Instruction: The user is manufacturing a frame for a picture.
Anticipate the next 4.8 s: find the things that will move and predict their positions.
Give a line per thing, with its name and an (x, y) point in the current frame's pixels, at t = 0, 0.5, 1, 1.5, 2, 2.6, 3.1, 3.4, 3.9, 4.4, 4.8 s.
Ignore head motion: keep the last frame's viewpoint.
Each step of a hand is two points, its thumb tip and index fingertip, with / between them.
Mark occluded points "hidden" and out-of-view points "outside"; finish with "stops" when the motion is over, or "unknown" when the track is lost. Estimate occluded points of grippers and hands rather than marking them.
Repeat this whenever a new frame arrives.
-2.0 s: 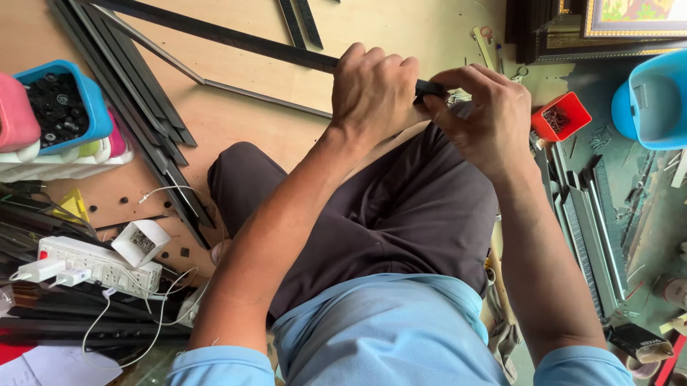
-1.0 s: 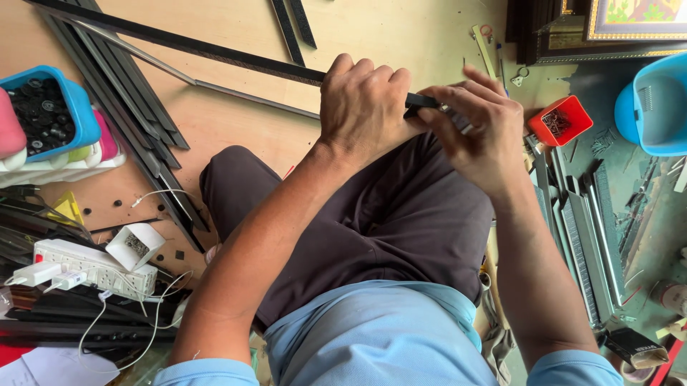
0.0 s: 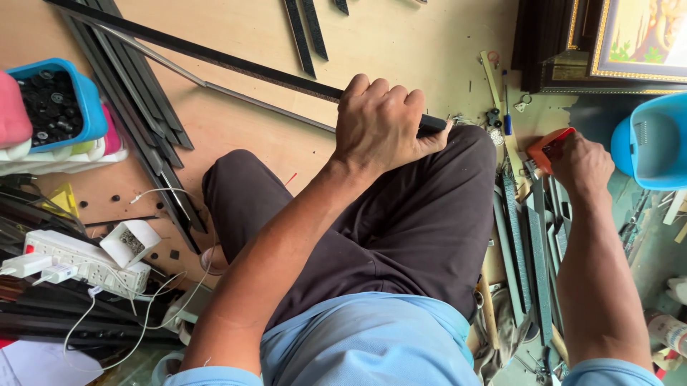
black picture frame: (247, 68) (247, 70) (238, 68) (247, 66) (255, 69) (266, 73) (267, 75) (276, 76) (270, 73) (261, 68) (258, 68)
small metal nail: hidden hidden hidden hidden hidden (446, 100) hidden hidden hidden hidden (443, 121)
left hand: (453, 123)/(398, 122) (451, 123)/(400, 120) (449, 127)/(401, 118) (450, 126)/(401, 120) (448, 129)/(401, 120) (457, 130)/(398, 122) (459, 129)/(401, 123) (446, 121)/(400, 123) (457, 132)/(400, 121) (454, 127)/(402, 125) (462, 138)/(403, 122)
right hand: (550, 150)/(562, 151) (507, 174)/(509, 167) (415, 222)/(415, 204) (412, 241)/(406, 231) (460, 186)/(463, 169) (456, 110)/(461, 112) (450, 113)/(449, 119) (448, 113)/(447, 125) (446, 121)/(443, 122) (431, 140)/(435, 86) (450, 143)/(488, 107)

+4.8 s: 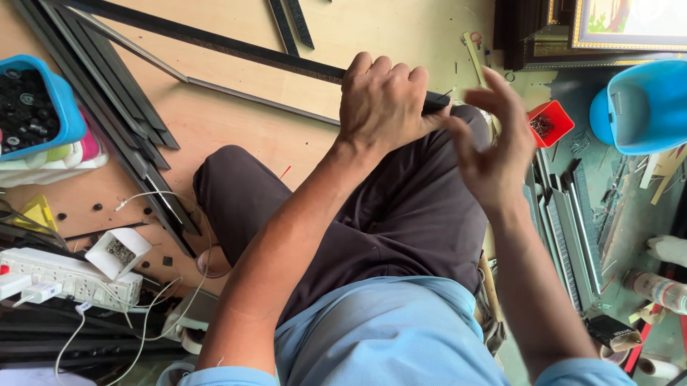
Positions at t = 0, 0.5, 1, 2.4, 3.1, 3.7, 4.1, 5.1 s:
black picture frame: (252, 53) (235, 52) (236, 50) (278, 58) (280, 63) (289, 68) (296, 70) (369, 20)
wooden-handled hammer: (489, 289) (510, 248) (533, 200) hidden hidden (491, 133) (537, 116) (489, 289)
left hand: (463, 112)/(404, 100) (448, 107)/(401, 104) (451, 106)/(401, 108) (457, 106)/(408, 98) (452, 104)/(403, 106) (455, 111)/(396, 107) (451, 111)/(399, 104) outside
right hand: (453, 117)/(490, 77) (473, 254)/(482, 234) (527, 216)/(522, 188) (535, 170)/(526, 143) (524, 172)/(525, 141) (530, 168)/(522, 140) (558, 178)/(546, 136) (494, 220)/(505, 214)

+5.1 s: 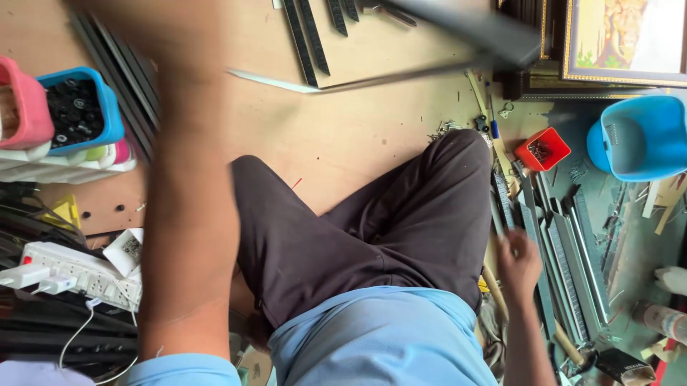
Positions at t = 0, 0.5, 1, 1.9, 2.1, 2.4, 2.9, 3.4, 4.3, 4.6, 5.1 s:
black picture frame: (376, 43) (340, 66) (283, 77) (271, 77) (270, 77) (267, 75) (270, 68) (271, 69) (264, 62) (264, 62) (269, 65)
left hand: (186, 18)/(193, 12) (105, 99)/(134, 96) (170, 123)/(184, 108) (433, 117)/(438, 97) (433, 115)/(438, 94) (430, 114)/(436, 97) (429, 117)/(436, 103) (432, 117)/(430, 107) (444, 135)/(402, 104) (441, 116)/(401, 108) (440, 119)/(402, 110)
right hand: (500, 238)/(512, 232) (582, 125)/(570, 107) (489, 115)/(491, 116) (458, 100)/(447, 100) (456, 97)/(451, 101) (457, 98)/(446, 101) (453, 106)/(443, 108) (448, 107)/(442, 106) (442, 100)/(442, 90) (451, 98)/(441, 87) (429, 122)/(436, 108)

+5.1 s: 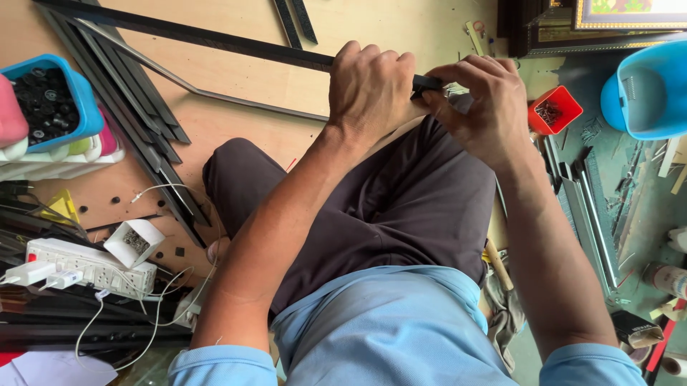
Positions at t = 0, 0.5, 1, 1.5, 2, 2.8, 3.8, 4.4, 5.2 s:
black picture frame: (242, 45) (238, 45) (238, 45) (266, 50) (302, 53) (315, 50) (296, 49) (262, 48) (281, 60)
left hand: (439, 93)/(395, 86) (441, 89)/(395, 87) (431, 86)/(398, 84) (445, 94)/(401, 81) (439, 78)/(389, 87) (435, 75)/(387, 85) (439, 76)/(392, 84) (450, 87)/(398, 85) (445, 91)/(400, 93)
right hand: (426, 98)/(434, 81) (427, 93)/(433, 84) (416, 100)/(427, 82) (443, 96)/(445, 66) (510, 141)/(520, 136) (514, 154)/(520, 146) (488, 133)/(493, 129) (537, 111)/(540, 93) (448, 76)/(452, 86)

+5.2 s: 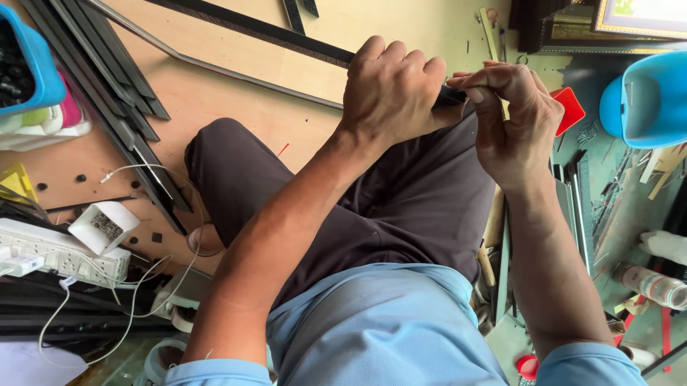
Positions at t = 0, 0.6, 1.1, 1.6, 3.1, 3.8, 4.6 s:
black picture frame: (284, 38) (303, 40) (291, 34) (261, 24) (258, 26) (302, 28) (296, 28)
wooden-handled hammer: (485, 263) (485, 263) (485, 263) (485, 263) (561, 120) (555, 117) (547, 113)
left hand: (464, 92)/(416, 89) (458, 90)/(420, 87) (476, 101)/(421, 87) (473, 101)/(421, 85) (470, 93)/(412, 89) (472, 95)/(417, 80) (477, 99)/(419, 84)
right hand: (474, 77)/(477, 89) (474, 86)/(473, 94) (460, 103)/(481, 55) (465, 120)/(512, 58) (612, 197)/(622, 171) (569, 184)/(565, 153) (550, 173)/(549, 140)

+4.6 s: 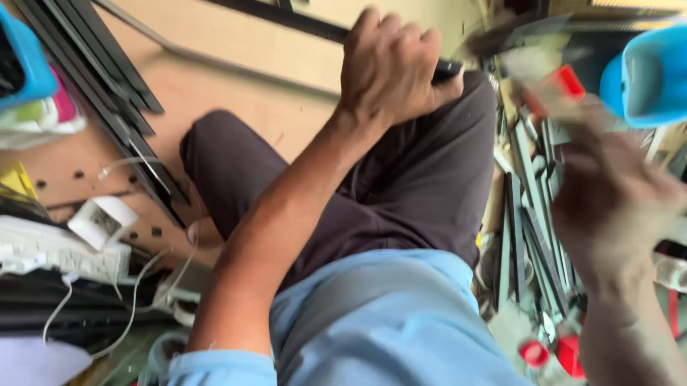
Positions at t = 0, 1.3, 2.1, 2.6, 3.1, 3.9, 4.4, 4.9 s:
black picture frame: (290, 20) (321, 99) (238, 40) (238, 47) (228, 46) (250, 51) (252, 49) outside
yellow-handled scissors: (484, 243) (484, 243) (484, 243) (484, 243) (484, 243) (439, 156) (445, 157) (487, 180)
left hand: (471, 79)/(413, 69) (425, 130)/(426, 116) (433, 118)/(432, 90) (435, 106)/(428, 81) (428, 96)/(429, 73) (436, 97)/(439, 76) (435, 95)/(439, 72) outside
right hand: (546, 146)/(543, 112) (484, 246)/(485, 243) (481, 281)/(481, 287) (480, 277)/(484, 275) (469, 289)/(474, 286) (433, 218)/(443, 193) (434, 215)/(446, 197) (472, 212)/(464, 212)

